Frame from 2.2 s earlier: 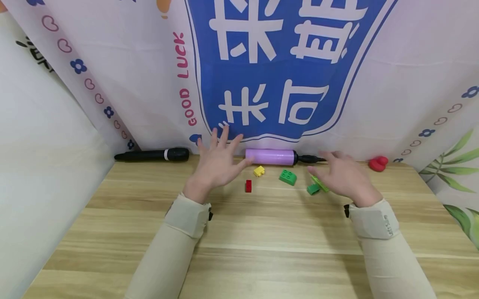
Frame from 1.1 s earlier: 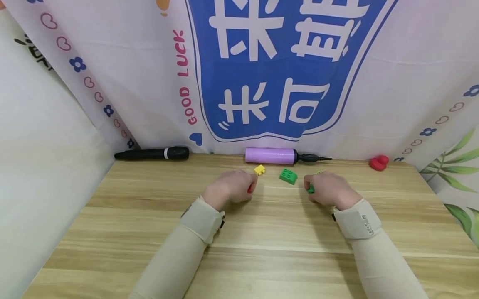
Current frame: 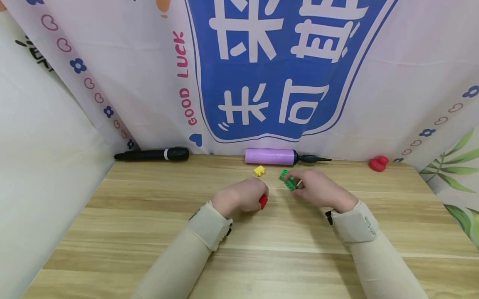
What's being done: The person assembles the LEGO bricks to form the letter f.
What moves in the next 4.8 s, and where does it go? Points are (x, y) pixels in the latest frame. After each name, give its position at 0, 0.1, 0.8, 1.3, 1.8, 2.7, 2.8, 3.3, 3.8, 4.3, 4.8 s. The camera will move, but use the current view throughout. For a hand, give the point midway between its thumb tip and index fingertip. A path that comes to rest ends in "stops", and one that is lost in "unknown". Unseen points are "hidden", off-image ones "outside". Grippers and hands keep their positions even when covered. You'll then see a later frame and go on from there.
small green LEGO brick: (291, 184) (288, 184) (278, 191) (274, 193) (268, 198) stops
right hand: (282, 186) (278, 186) (271, 192) (266, 194) (260, 200) stops

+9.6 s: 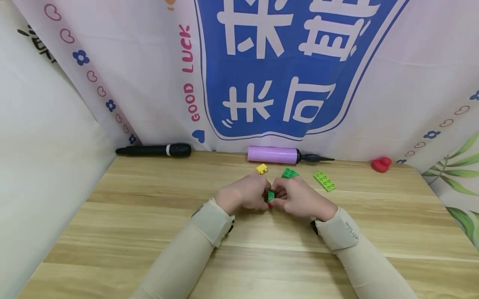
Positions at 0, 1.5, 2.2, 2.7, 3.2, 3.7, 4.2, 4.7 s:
lime green LEGO plate: (325, 181) (325, 181) (320, 178) (310, 177) (275, 193) (272, 191) stops
left hand: (260, 204) (259, 202) (257, 201) (258, 200) (257, 200) (260, 197) (259, 192) (256, 196)
right hand: (265, 198) (262, 200) (309, 176) (298, 179) (266, 193) (262, 191) stops

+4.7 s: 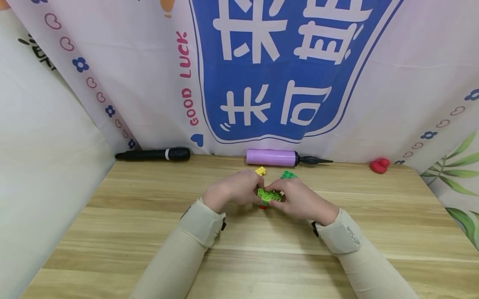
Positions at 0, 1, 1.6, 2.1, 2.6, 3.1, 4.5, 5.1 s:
red LEGO brick: (263, 207) (263, 207) (263, 207) (262, 207) (263, 207) (263, 207) (253, 206) (253, 207)
small green LEGO brick: (265, 203) (265, 203) (265, 203) (265, 203) (264, 204) (265, 203) (254, 204) (254, 204)
lime green LEGO plate: (269, 196) (269, 196) (268, 196) (267, 196) (265, 197) (269, 196) (260, 196) (260, 196)
left hand: (255, 199) (254, 201) (255, 201) (252, 203) (251, 203) (251, 202) (241, 201) (241, 202)
right hand: (260, 197) (260, 196) (260, 197) (260, 197) (259, 197) (260, 197) (254, 182) (255, 184)

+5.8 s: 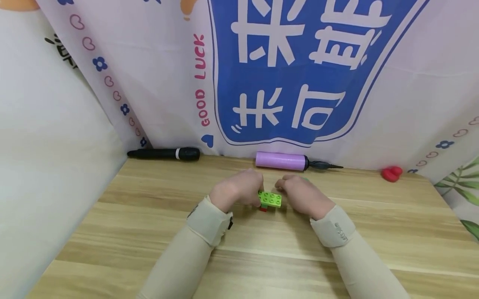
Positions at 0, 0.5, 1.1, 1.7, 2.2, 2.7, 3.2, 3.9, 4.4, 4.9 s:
red LEGO brick: (263, 209) (264, 209) (267, 208) (268, 208) (268, 207) (276, 203) (280, 206) (271, 208) stops
small green LEGO brick: (264, 206) (265, 206) (267, 205) (269, 205) (270, 204) (283, 202) (286, 206) (277, 205) stops
lime green LEGO plate: (270, 199) (271, 198) (274, 198) (274, 198) (275, 197) (291, 202) (291, 200) (282, 200) (274, 198) (276, 197)
yellow LEGO brick: (285, 186) (304, 199) (289, 188) (289, 182) (283, 180) (287, 179) (299, 186) (284, 193) (277, 194) (276, 192)
left hand: (251, 203) (251, 202) (255, 200) (256, 200) (258, 200) (262, 196) (282, 196) (267, 197) (259, 200) (260, 200)
right hand: (273, 189) (292, 199) (279, 190) (276, 183) (273, 181) (277, 182) (291, 189) (274, 194) (268, 194) (266, 193)

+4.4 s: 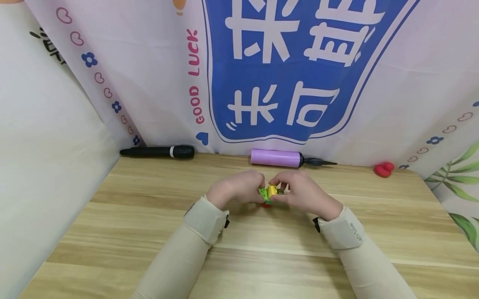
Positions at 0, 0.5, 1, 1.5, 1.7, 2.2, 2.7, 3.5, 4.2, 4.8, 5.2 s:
wide green LEGO brick: (295, 180) (295, 180) (295, 180) (295, 180) (295, 180) (293, 183) (282, 183) (280, 186) (280, 187) (279, 183) (280, 179)
left hand: (254, 198) (255, 198) (256, 198) (256, 199) (256, 199) (256, 198) (256, 197) (264, 189) (265, 188) (262, 191) (260, 188)
right hand: (264, 192) (262, 191) (262, 192) (270, 182) (288, 175) (282, 184) (271, 183) (270, 187) (271, 190) (270, 184) (270, 184)

